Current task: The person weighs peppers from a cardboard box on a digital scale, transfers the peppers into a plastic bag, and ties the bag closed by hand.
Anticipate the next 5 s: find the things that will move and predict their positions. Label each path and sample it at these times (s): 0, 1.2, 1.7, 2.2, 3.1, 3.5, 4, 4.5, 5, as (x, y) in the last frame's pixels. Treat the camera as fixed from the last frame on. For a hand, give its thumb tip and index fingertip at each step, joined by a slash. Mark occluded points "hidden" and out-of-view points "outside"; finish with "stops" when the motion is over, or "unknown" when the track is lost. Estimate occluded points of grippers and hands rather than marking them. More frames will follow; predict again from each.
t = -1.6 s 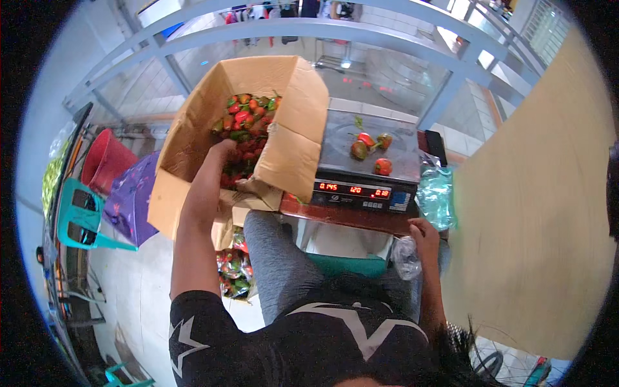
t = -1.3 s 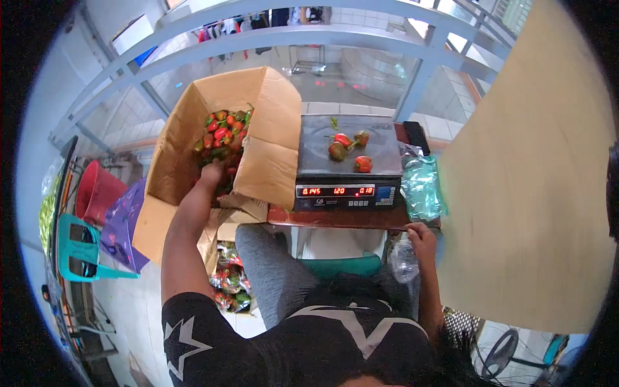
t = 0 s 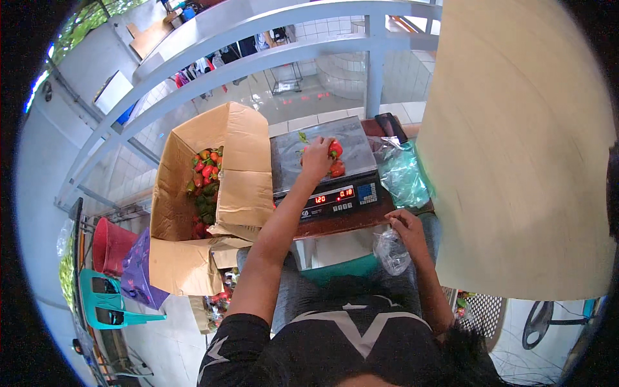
round orange-red pepper: (337, 169) (337, 169) (337, 169) (331, 160) (310, 165) (327, 165) (326, 165) (323, 164) (319, 163)
large bright red pepper: (335, 149) (338, 148) (333, 147) (333, 147) (333, 147) (333, 147) (333, 147) (343, 144) (353, 142)
left hand: (332, 156)/(332, 140) (342, 157)/(338, 142) (331, 163)/(322, 155) (337, 164)/(323, 153) (317, 166)/(309, 157) (331, 171)/(326, 155) (330, 172)/(323, 158) (340, 145)/(336, 140) (347, 143)/(345, 135)
right hand: (392, 220)/(389, 218) (390, 221)/(386, 219) (383, 223)/(380, 220) stops

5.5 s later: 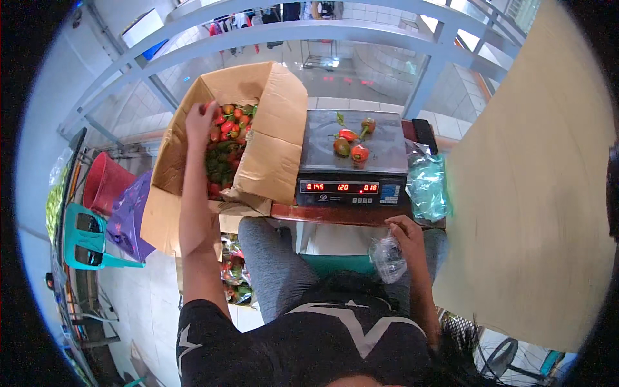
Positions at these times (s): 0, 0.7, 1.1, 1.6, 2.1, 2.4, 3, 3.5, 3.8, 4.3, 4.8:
large bright red pepper: (204, 108) (225, 138) (225, 138) (225, 138) (225, 138) (225, 138) (225, 138) (225, 138) (225, 138) hidden hidden
dark red pepper: hidden hidden hidden hidden hidden hidden (372, 136) (375, 138) (284, 77) hidden hidden
left hand: (214, 100)/(205, 108) (207, 172)/(198, 177) (200, 156)/(193, 162) (202, 153)/(196, 158) (207, 155)/(202, 159) (176, 137)/(175, 137) (377, 142)/(374, 129) (378, 143)/(375, 127) (294, 74)/(286, 73) (242, 156)/(253, 162) (227, 166)/(235, 168)
right hand: (393, 226)/(390, 223) (398, 230)/(395, 227) (389, 227)/(385, 225) (385, 228)/(382, 224) (391, 229)/(388, 226) (379, 231)/(376, 228) (393, 233)/(390, 229) (389, 229)/(386, 226) (393, 229)/(389, 226) (388, 228)/(384, 225) (382, 229)/(377, 226)

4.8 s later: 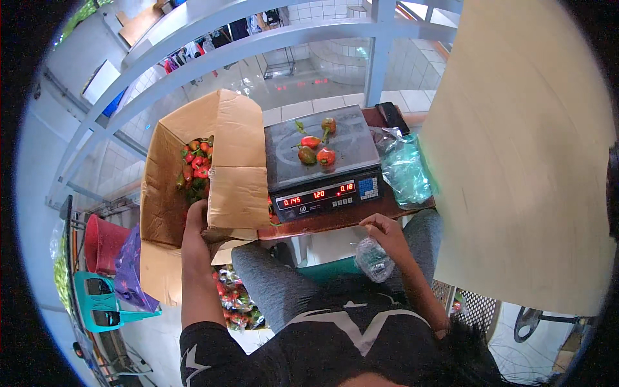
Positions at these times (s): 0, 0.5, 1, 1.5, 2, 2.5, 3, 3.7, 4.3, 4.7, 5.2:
clear plastic bag: (374, 259) (373, 262) (373, 260) (376, 261) (376, 261) (372, 260) (352, 246) (344, 234) (334, 221) (323, 228) (343, 231)
small light green pepper: hidden hidden hidden (212, 139) (350, 145) stops
left hand: (207, 202)/(215, 202) (200, 203)/(219, 201) (208, 198)/(214, 199) (204, 135)/(208, 131) (352, 154)/(348, 141) (347, 192)/(341, 181) (338, 232)/(336, 229) (342, 245)/(336, 235) (304, 232)/(305, 228) (299, 229)/(295, 225) (329, 249)/(323, 236)
right hand: (368, 227)/(364, 224) (368, 230)/(364, 228) (368, 229)/(364, 227) (371, 230)/(367, 226) (371, 228)/(367, 226) (366, 229)/(363, 227) (353, 234)/(352, 223) (360, 219)/(361, 205) (360, 230)/(358, 216) (351, 237)/(347, 228) (365, 211)/(364, 203)

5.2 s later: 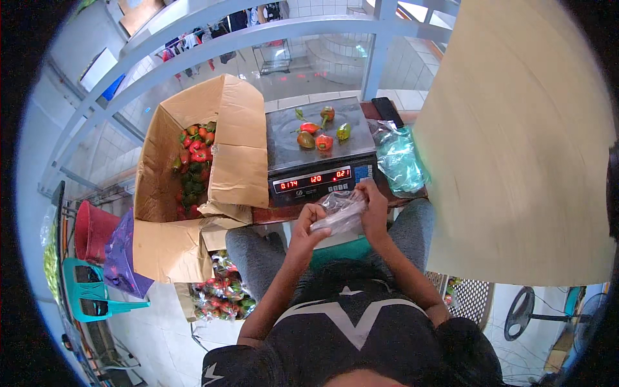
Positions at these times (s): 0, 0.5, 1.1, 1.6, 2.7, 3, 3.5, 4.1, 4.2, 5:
clear plastic bag: (339, 213) (327, 210) (329, 201) (320, 206) (322, 209) (324, 205) (324, 210) (326, 219) (329, 227) (320, 212)
brownish pepper with long stem: (328, 114) (328, 114) (328, 114) (328, 114) (328, 114) (328, 114) (328, 114) (328, 114) (328, 114) (338, 101)
left hand: (327, 229)/(321, 216) (315, 213)/(313, 203) (302, 209)/(297, 206) (301, 208)/(298, 198) (305, 209)/(299, 200) (303, 210)/(299, 201) (302, 211)/(299, 206) (310, 226)/(304, 211) (312, 232)/(307, 217) (305, 222)/(302, 214)
right hand: (360, 196)/(360, 187) (344, 207)/(341, 197) (362, 201)/(362, 190) (348, 206)/(345, 192) (341, 207)/(343, 196) (354, 197)/(355, 187) (348, 202)/(349, 195) (346, 209)/(343, 195) (347, 167)/(343, 157) (335, 109)/(335, 99)

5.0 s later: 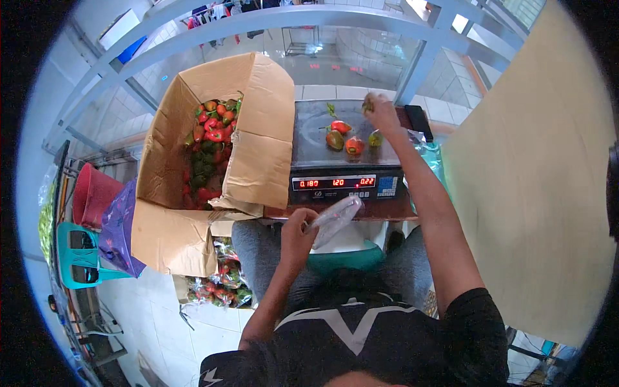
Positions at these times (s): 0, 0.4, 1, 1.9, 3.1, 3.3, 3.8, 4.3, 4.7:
clear plastic bag: (335, 219) (338, 212) (344, 216) (349, 214) (327, 221) (326, 218) (341, 215) (332, 228) (332, 229)
brownish pepper with long stem: (369, 104) (377, 198) (361, 220) (360, 210) (328, 221) (325, 217) (328, 221) (331, 225) (332, 227)
small light green pepper: (375, 139) (375, 139) (375, 139) (375, 139) (373, 140) (387, 146) (358, 187) (323, 234) (325, 237)
left hand: (318, 227)/(315, 218) (321, 219)/(319, 210) (333, 216)/(330, 213) (333, 215)/(330, 208) (319, 209)/(319, 208) (317, 204)/(317, 204) (341, 215)/(337, 211) (322, 215)/(320, 213) (321, 214)/(320, 214)
right hand: (365, 111)/(367, 100) (384, 197)/(378, 180) (369, 211)/(358, 202) (361, 209)/(364, 199) (374, 144)/(370, 129) (383, 154)/(386, 141) (333, 229)/(333, 212) (352, 161)/(357, 146) (359, 146)/(363, 135)

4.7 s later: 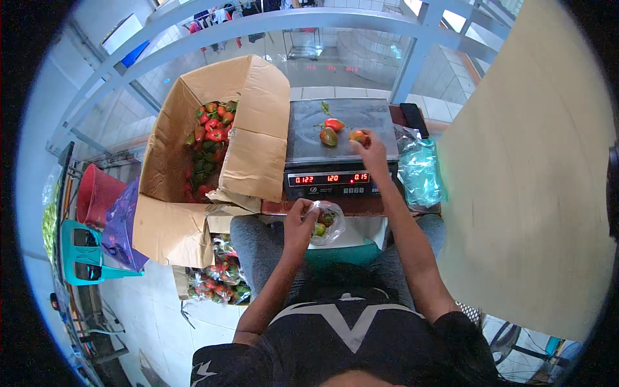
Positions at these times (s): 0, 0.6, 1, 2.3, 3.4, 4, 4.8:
clear plastic bag: (327, 223) (336, 212) (336, 202) (319, 216) (330, 210) (325, 217) (320, 212)
olive green-brown pepper: (329, 137) (329, 137) (329, 137) (329, 137) (329, 137) (329, 137) (345, 197)
round orange-red pepper: (359, 138) (341, 202) hidden (314, 212) hidden hidden hidden
small light green pepper: (319, 229) (330, 219) hidden (309, 223) hidden hidden hidden
left hand: (317, 208)/(315, 208) (328, 196)/(328, 194) (339, 199)/(338, 200) (302, 204)/(305, 205) (326, 212)/(329, 211) (311, 210)/(314, 207) (309, 201)/(313, 200)
right hand: (354, 142)/(359, 131) (345, 209)/(342, 193) (332, 214)/(336, 201) (340, 129)/(327, 114) (318, 225)/(324, 220) (338, 144)/(341, 137) (341, 210)/(348, 184)

